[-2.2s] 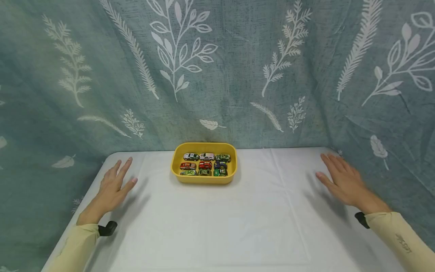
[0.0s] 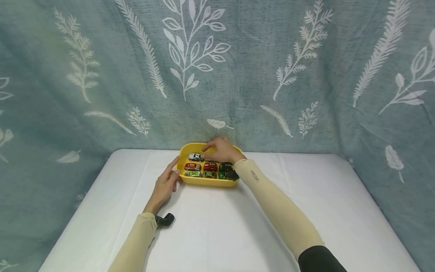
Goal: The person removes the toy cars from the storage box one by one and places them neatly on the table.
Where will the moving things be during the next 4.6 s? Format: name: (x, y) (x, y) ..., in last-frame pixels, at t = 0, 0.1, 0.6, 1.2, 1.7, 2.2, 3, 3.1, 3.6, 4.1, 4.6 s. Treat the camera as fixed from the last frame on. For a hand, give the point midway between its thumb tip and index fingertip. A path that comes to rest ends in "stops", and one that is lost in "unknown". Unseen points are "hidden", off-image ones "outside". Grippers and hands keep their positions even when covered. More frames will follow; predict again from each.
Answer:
white and dark green toy car: (196, 157) (196, 157) (196, 157) (195, 158) (196, 158) (201, 150) (237, 141) (242, 142) (257, 153) (260, 158) (261, 159)
right hand: (208, 152) (206, 153) (203, 155) (204, 157) (204, 156) (209, 150) (244, 141) (249, 141) (264, 152) (266, 156) (267, 157)

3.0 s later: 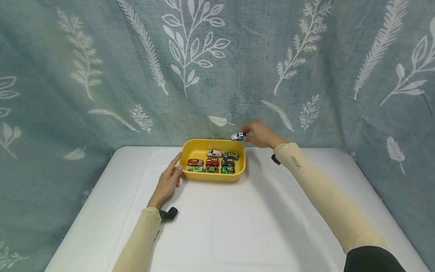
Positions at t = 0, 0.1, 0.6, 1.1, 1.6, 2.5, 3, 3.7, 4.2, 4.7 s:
white and dark green toy car: (239, 137) (244, 137) (259, 148) (262, 153) stops
right hand: (246, 137) (251, 137) (265, 147) (268, 151) (269, 152) (268, 152) (266, 152) (236, 136) (216, 149) (208, 156)

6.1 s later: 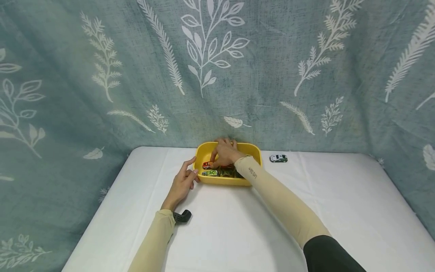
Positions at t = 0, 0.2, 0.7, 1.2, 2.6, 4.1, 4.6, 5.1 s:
orange-red toy car: (210, 165) (210, 163) (222, 150) (253, 139) (280, 166) stops
right hand: (216, 163) (217, 161) (228, 149) (257, 140) (283, 165) (282, 166) (269, 153) (237, 150)

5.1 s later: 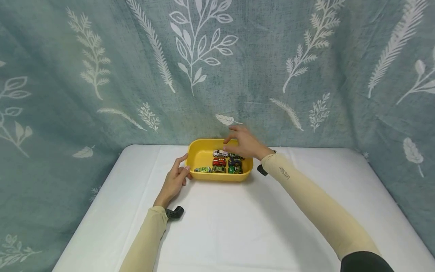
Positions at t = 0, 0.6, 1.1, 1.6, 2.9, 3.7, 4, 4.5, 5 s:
lime green and blue toy car: (203, 169) (203, 169) (203, 169) (203, 169) (228, 145) (276, 167) (277, 173) (272, 176) (272, 174)
right hand: (229, 147) (214, 162) (211, 165) (211, 168) (236, 146) (282, 168) (284, 172) (279, 175) (278, 175)

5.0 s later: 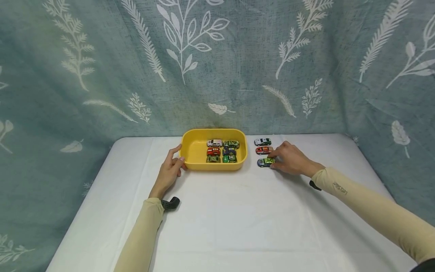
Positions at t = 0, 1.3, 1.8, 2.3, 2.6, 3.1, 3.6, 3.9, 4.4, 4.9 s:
white toy car with pink markings: (215, 143) (215, 143) (215, 143) (215, 143) (215, 142) (214, 142) (213, 142) (213, 140) (221, 135) (242, 129)
right hand: (272, 162) (239, 137) (227, 138) (223, 140) (223, 141) (221, 142) (222, 144) (220, 142) (228, 135) (250, 130)

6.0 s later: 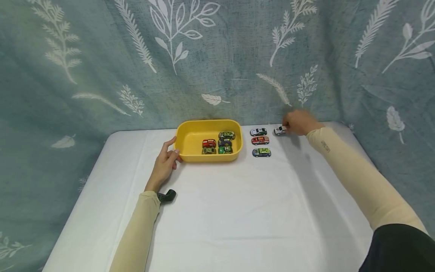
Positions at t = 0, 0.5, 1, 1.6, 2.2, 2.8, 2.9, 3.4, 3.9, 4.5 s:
right hand: (289, 130) (288, 131) (286, 133) (285, 133) (262, 119) (228, 125) (225, 127) (218, 133) (220, 141) (218, 141)

